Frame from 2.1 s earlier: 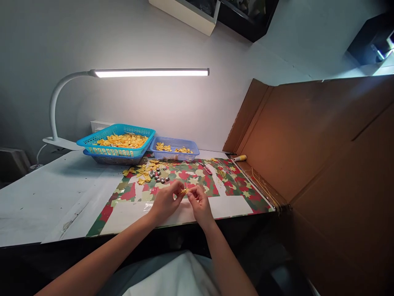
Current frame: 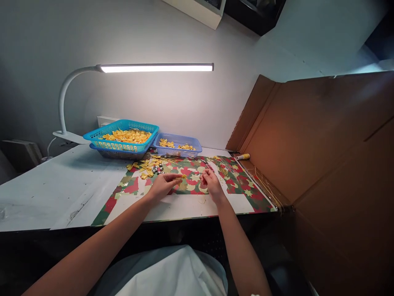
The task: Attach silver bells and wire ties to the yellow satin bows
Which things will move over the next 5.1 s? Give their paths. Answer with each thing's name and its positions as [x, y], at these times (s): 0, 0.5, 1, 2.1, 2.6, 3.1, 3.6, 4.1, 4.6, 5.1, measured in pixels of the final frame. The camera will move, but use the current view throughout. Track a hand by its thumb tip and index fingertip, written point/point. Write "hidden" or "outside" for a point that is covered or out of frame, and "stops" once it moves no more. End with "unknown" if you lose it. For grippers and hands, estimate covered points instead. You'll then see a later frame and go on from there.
yellow satin bow: [183, 177] [184, 180] [180, 177] [180, 178] [178, 184] stops
gold wire tie: hidden hidden hidden hidden [196, 169] [196, 169] [198, 171] [194, 171] [187, 176] [188, 170]
left hand: [184, 180]/[185, 179] [186, 181]/[184, 180] [179, 174]/[180, 177] [182, 176]/[182, 177] [154, 159]/[155, 162] [160, 155]/[155, 157] [157, 155]/[155, 161] [170, 165]/[169, 170] [181, 172]/[186, 174] [192, 161]/[195, 162]
right hand: [201, 171]/[203, 175] [203, 142]/[203, 145] [196, 171]/[199, 174] [196, 164]/[196, 164] [204, 158]/[207, 167] [203, 160]/[206, 170] [205, 162]/[207, 165] [205, 169]/[203, 169] [187, 175]/[189, 176] [192, 154]/[193, 157]

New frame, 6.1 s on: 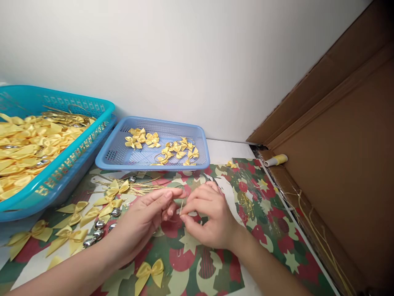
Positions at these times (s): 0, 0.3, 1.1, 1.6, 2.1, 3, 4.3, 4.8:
gold wire tie: [182, 206] [180, 209] [177, 215] [175, 218] [175, 212] [167, 224] [174, 231] [177, 226]
left hand: [175, 192]/[179, 201] [188, 215]/[184, 229] [177, 206]/[168, 226] [176, 209]/[164, 225] [176, 202]/[166, 220] [174, 197]/[181, 193] [171, 200]/[177, 203] [174, 213]/[168, 232]
right hand: [186, 211]/[186, 220] [184, 206]/[186, 211] [181, 210]/[191, 216] [179, 212]/[187, 215] [177, 213]/[183, 217] [164, 221]/[171, 225] [165, 219]/[164, 232] [179, 218]/[176, 229]

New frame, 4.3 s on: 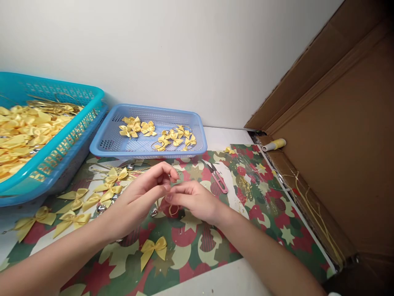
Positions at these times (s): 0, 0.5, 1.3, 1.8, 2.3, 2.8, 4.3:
gold wire tie: [173, 210] [176, 205] [180, 198] [176, 195] [173, 194] [175, 193] [184, 179]
left hand: [169, 183]/[174, 185] [172, 194]/[168, 212] [173, 192]/[168, 206] [167, 187]/[161, 199] [174, 190]/[167, 207] [168, 186]/[150, 197] [172, 185]/[181, 172]
right hand: [163, 200]/[163, 211] [177, 198]/[174, 208] [183, 186]/[178, 205] [189, 194]/[184, 201] [175, 197]/[175, 206] [185, 196]/[183, 209] [192, 179]/[189, 188]

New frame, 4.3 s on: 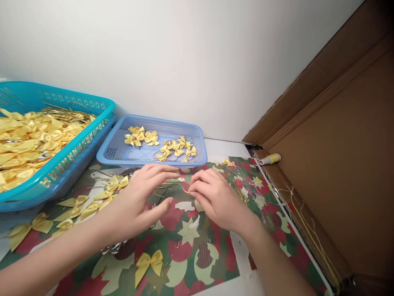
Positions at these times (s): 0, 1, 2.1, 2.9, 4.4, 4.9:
gold wire tie: [185, 190] hidden [172, 184] [173, 189] hidden hidden
pink thread snips: hidden [212, 181] [172, 223] [176, 218] [226, 199] [226, 199]
left hand: [174, 196]/[183, 183] [173, 184]/[165, 203] [170, 182]/[162, 201] [176, 186]/[170, 202] unknown
right hand: [193, 190]/[190, 200] [216, 185]/[215, 186] [167, 207]/[174, 208] [170, 202]/[179, 204] outside outside

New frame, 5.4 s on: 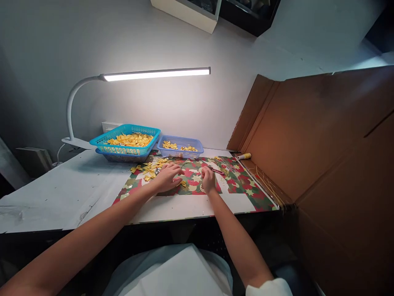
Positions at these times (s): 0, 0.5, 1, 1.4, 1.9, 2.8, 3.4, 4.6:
yellow satin bow: [183, 183] [184, 183] [182, 172] [185, 175] [186, 176] [185, 178] [185, 178] [181, 179]
right hand: [201, 162]/[201, 171] [198, 173]/[196, 173] [193, 175]/[193, 177] [190, 178]/[190, 179] [186, 180]/[186, 182] [186, 180]/[186, 182] [186, 180]/[186, 182] [190, 177]/[189, 179]

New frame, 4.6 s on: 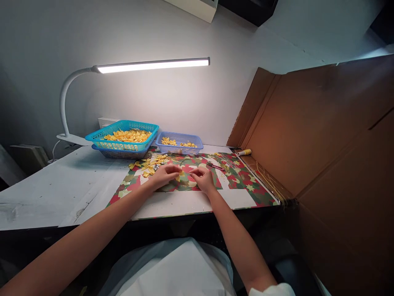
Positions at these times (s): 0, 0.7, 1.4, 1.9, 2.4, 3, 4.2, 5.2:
yellow satin bow: [180, 176] [183, 182] [176, 171] [179, 175] [185, 170] stops
left hand: [182, 171]/[182, 172] [184, 181]/[179, 182] [181, 168]/[180, 168] [180, 168]/[182, 170] [183, 173]/[183, 168] [182, 176]/[184, 168] stops

